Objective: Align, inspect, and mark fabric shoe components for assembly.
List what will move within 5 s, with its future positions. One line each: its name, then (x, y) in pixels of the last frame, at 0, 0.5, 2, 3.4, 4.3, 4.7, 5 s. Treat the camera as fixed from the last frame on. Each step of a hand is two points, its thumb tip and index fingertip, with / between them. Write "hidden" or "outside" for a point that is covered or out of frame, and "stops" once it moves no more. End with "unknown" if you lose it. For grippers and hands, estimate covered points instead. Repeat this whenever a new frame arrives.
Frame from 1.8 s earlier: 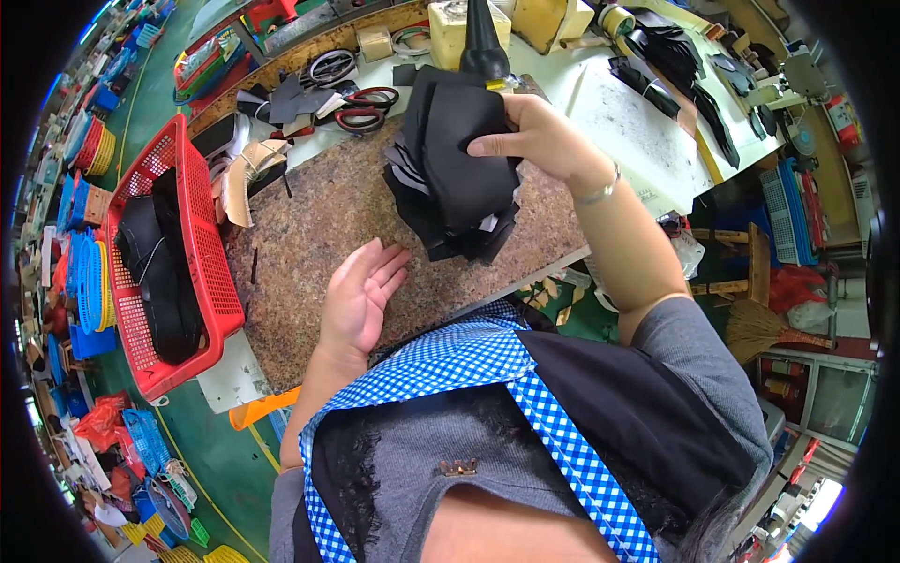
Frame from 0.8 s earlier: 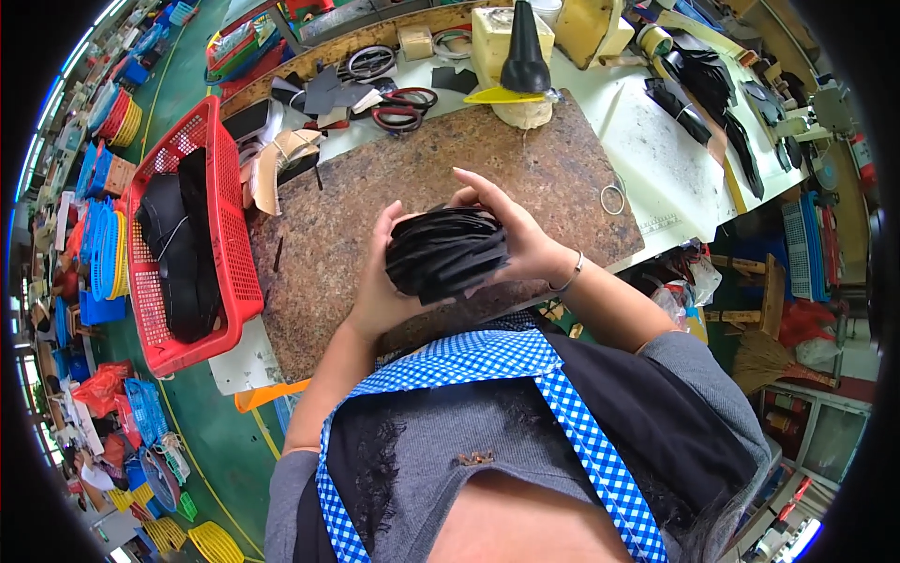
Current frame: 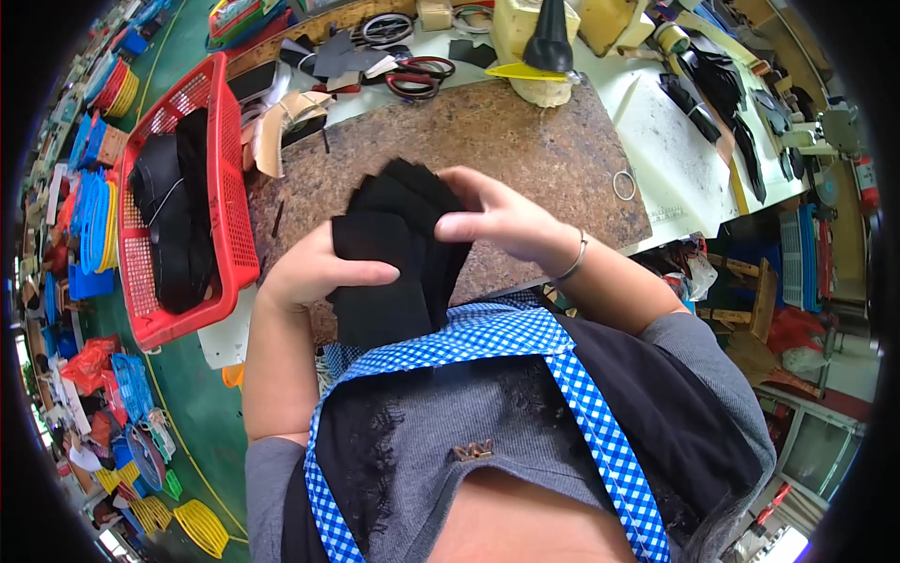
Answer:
clear marking pen with blue tip: hidden hidden (479, 275) (481, 284) (480, 282) (482, 276) (503, 250)
left hand: (407, 279)/(418, 239) (396, 291)/(389, 240) (406, 302)/(391, 269) (402, 299)/(394, 280) (391, 292)/(381, 270) (405, 301)/(394, 282) (395, 295)/(387, 286)
right hand: (432, 221)/(416, 188) (412, 243)/(427, 208) (442, 270)/(439, 260) (442, 281)/(442, 277) (435, 276)/(437, 269) (440, 278)/(444, 272) (452, 256)/(458, 253)

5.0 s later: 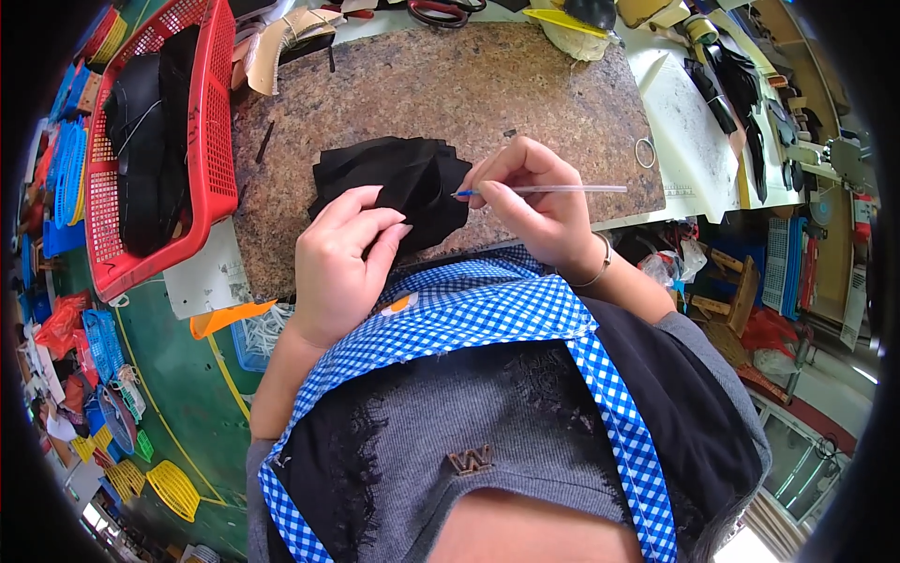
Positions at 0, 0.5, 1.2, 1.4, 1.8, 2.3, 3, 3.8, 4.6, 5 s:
clear marking pen with blue tip: (540, 190) (494, 223) (507, 215) (499, 221) (536, 195) (502, 215) (530, 192) (503, 211) (503, 207) (536, 195)
left hand: (401, 230)/(393, 218) (390, 222)/(386, 197) (388, 218)/(386, 209) (396, 228)/(401, 207) (412, 228)/(401, 206) (399, 226)/(401, 199) (412, 216)/(400, 205) (406, 224)/(405, 200) (390, 222)/(393, 204) (411, 212)/(396, 199)
right hand: (481, 189)/(487, 186) (451, 212)/(456, 204) (459, 211)/(463, 201) (451, 216)/(458, 206) (474, 191)/(481, 185) (455, 211)/(460, 204) (474, 188)/(480, 186) (456, 210)/(462, 200) (457, 208)/(461, 198) (476, 198)/(482, 192)

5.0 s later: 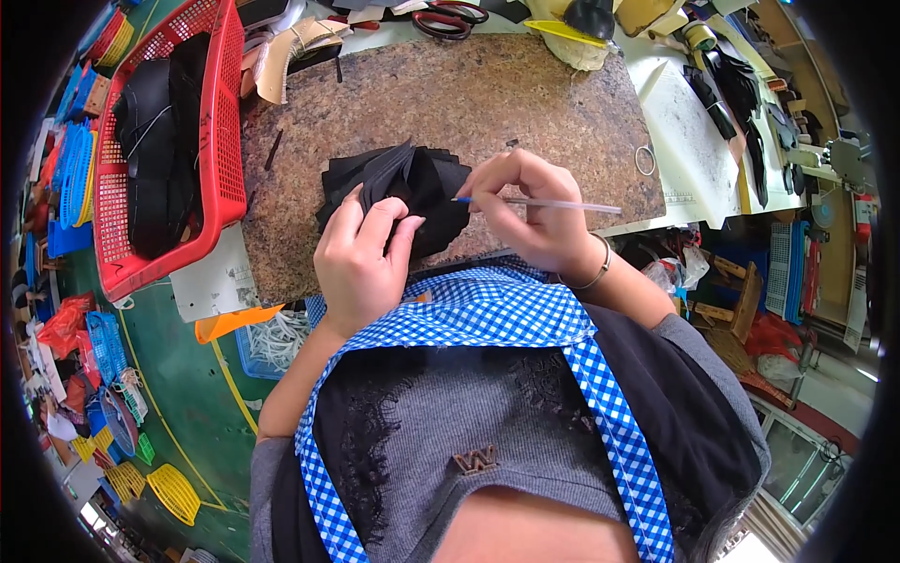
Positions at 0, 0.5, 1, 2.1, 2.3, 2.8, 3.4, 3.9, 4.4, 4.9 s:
clear marking pen with blue tip: (537, 203) (507, 220) (524, 177) (583, 168) (523, 192) (495, 210) (492, 209) (511, 200) (493, 213) (519, 197)
small batch of black fabric pieces: (385, 176) (386, 175) (387, 177) (368, 109) stops
left hand: (416, 220)/(402, 207) (405, 214)/(393, 206) (422, 230)/(399, 207) (414, 237)/(407, 204) (406, 236)/(397, 202) (409, 232)/(403, 218) (405, 231)/(394, 209) (395, 215)/(383, 209) (405, 232)/(398, 214) (401, 218)/(390, 213)
right hand: (479, 206)/(485, 200) (462, 216)/(467, 207) (473, 184)/(478, 185) (544, 149)/(541, 153) (469, 187)/(475, 180) (456, 208)/(458, 201) (449, 212)/(452, 202) (459, 201)/(467, 195) (450, 216)/(454, 207) (467, 203)/(472, 201)

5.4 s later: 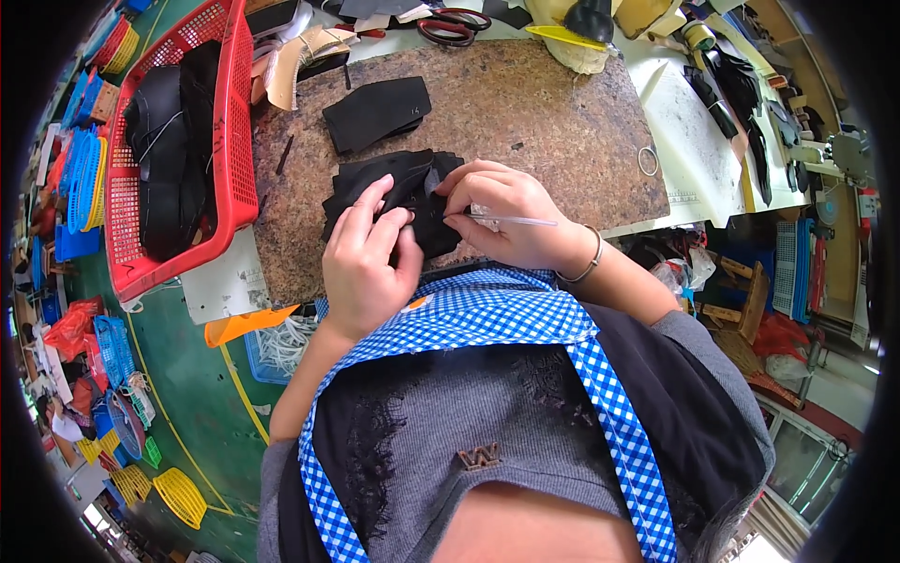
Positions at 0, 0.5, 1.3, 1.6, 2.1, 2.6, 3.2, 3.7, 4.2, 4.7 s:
clear marking pen with blue tip: (501, 218) (501, 220) (526, 185) (512, 204) (499, 215) (497, 219) (525, 190) (503, 210) (522, 190) (498, 208)
small batch of black fabric pieces: hidden hidden hidden (383, 179) (391, 184) (389, 180) (400, 189) stops
left hand: (405, 230)/(406, 217) (396, 220)/(389, 211) (419, 230)/(403, 220) (401, 221)/(394, 211) (416, 234)/(412, 216) (397, 224)/(398, 210) (425, 230)/(411, 219) (403, 227)/(409, 206) (416, 230)/(409, 213) (416, 235)/(415, 205)
right hand: (458, 221)/(460, 210) (458, 219)/(461, 212) (472, 189)/(476, 184) (462, 206)/(466, 197) (456, 222)/(459, 210) (455, 217)/(458, 209) (468, 197)/(472, 190) (457, 215)/(460, 206) (470, 201)/(473, 196) (456, 217)/(457, 206)

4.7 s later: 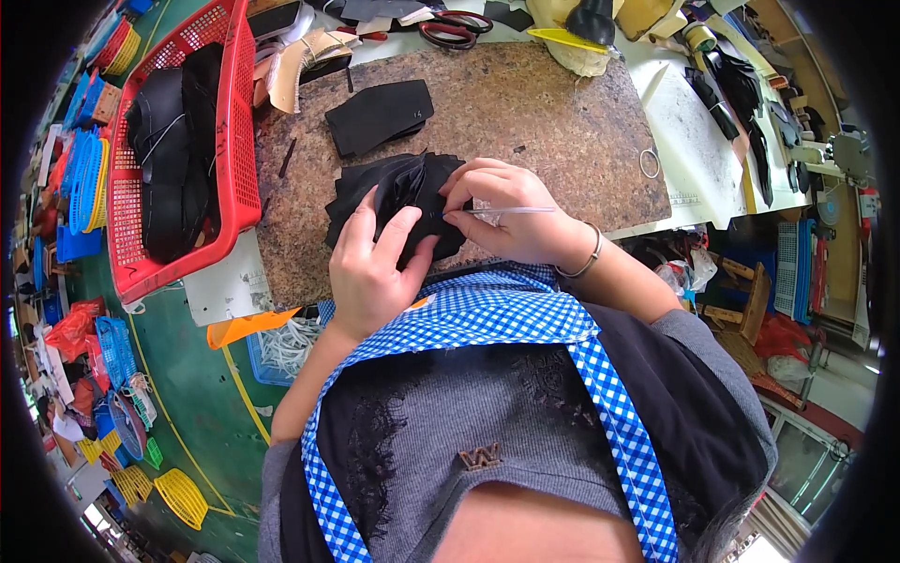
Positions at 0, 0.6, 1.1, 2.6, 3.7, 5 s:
large stack of black fabric pieces: (405, 204) (407, 204) (409, 206) (413, 207) (409, 226) (402, 200)
clear marking pen with blue tip: (501, 211) (502, 210) (526, 192) (523, 196) (558, 184) (501, 214)
small batch of black fabric pieces: (399, 187) (400, 188) (405, 192) (387, 184) (398, 103) (378, 112)
left hand: (419, 238)/(418, 208) (412, 234)/(418, 212) (425, 233)/(416, 216) (416, 226)/(406, 207) (382, 128)/(397, 114) (426, 241)/(416, 224)
right hand: (458, 220)/(460, 209) (459, 221)/(460, 208) (474, 197)/(475, 191) (474, 204)/(476, 203) (503, 189)/(507, 186) (459, 215)/(462, 206)

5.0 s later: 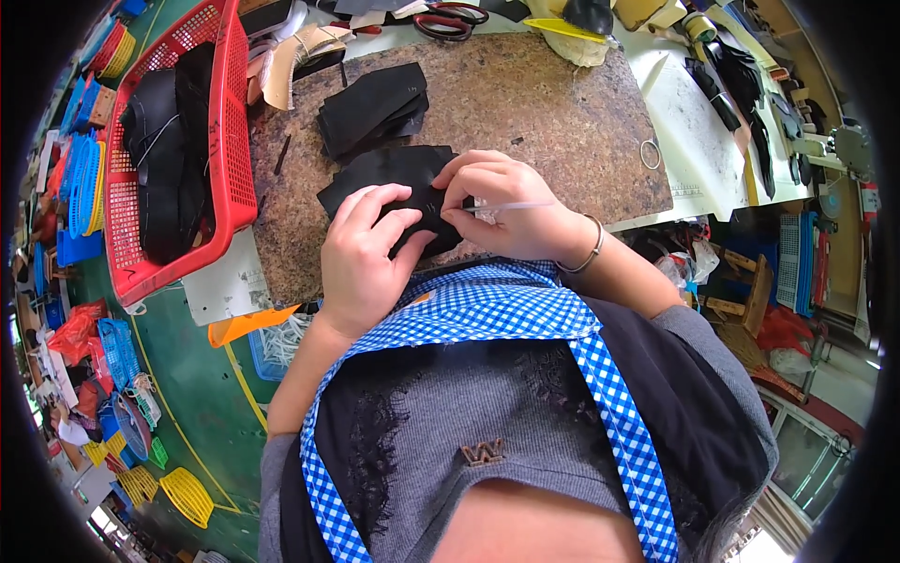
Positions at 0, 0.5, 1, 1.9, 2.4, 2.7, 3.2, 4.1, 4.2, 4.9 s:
clear marking pen with blue tip: (499, 207) (515, 178) (496, 199) (495, 202) (507, 188) (509, 193) (533, 169) (514, 195) (533, 171) (521, 178)
left hand: (423, 235)/(413, 218) (400, 215)/(394, 210) (421, 235)/(413, 214) (426, 233)/(411, 212) (395, 225)/(401, 191) (416, 229)/(415, 210) (409, 221)/(394, 220) (420, 235)/(408, 221) (412, 232)/(403, 222) (420, 228)/(409, 214)
right hand: (457, 209)/(459, 199) (465, 188)/(465, 187) (456, 211)/(457, 201) (456, 211)/(457, 202) (464, 200)/(467, 192) (467, 203)/(467, 194) (477, 173)/(479, 168) (466, 203)/(469, 197) (473, 187)/(475, 184) (465, 196)/(470, 190)

